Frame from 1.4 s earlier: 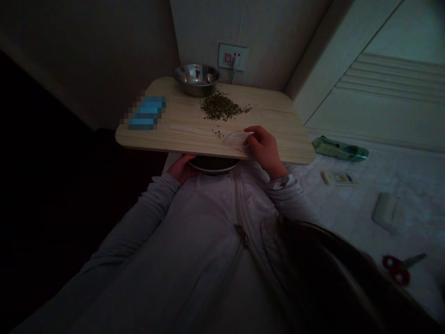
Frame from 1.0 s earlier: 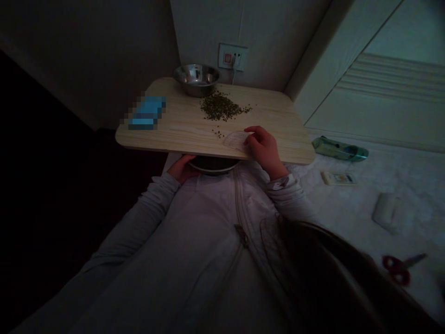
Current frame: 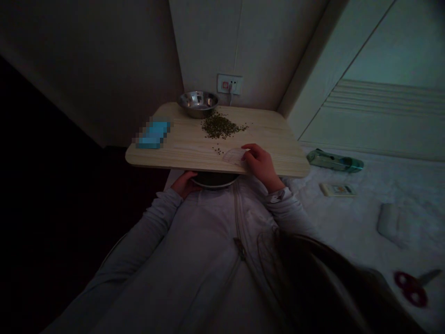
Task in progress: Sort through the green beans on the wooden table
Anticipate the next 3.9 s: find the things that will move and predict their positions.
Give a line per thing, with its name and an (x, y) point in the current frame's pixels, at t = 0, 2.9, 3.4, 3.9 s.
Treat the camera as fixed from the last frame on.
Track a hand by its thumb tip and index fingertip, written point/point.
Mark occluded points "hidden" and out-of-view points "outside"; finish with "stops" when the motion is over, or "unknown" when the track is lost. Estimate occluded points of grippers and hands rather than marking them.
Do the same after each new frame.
large metal basin: (214, 178) (219, 186) (216, 185) (216, 184)
right hand: (247, 155)/(241, 149) (237, 184)/(237, 193) stops

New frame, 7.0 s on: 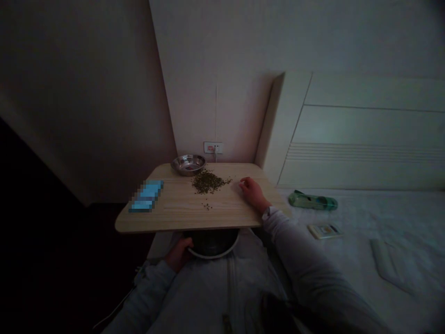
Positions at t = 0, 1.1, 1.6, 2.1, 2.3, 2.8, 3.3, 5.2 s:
clear plastic lid: (237, 187) (219, 204) (217, 207) (215, 216) (216, 212) (217, 203) (221, 197) (216, 208)
right hand: (241, 184)/(240, 183) (226, 200)/(221, 197) (223, 203)/(217, 198) (219, 211)/(213, 209) (221, 208)/(216, 205) (225, 205)/(218, 198) (225, 200)/(221, 193) (223, 203)/(219, 201)

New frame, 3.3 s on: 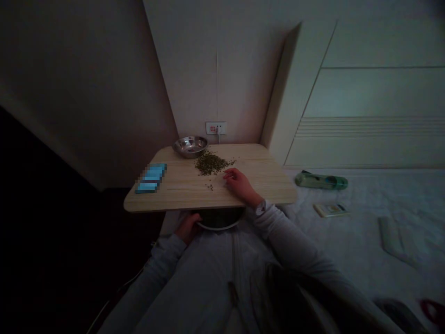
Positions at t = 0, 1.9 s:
clear plastic lid: (224, 178) (219, 188)

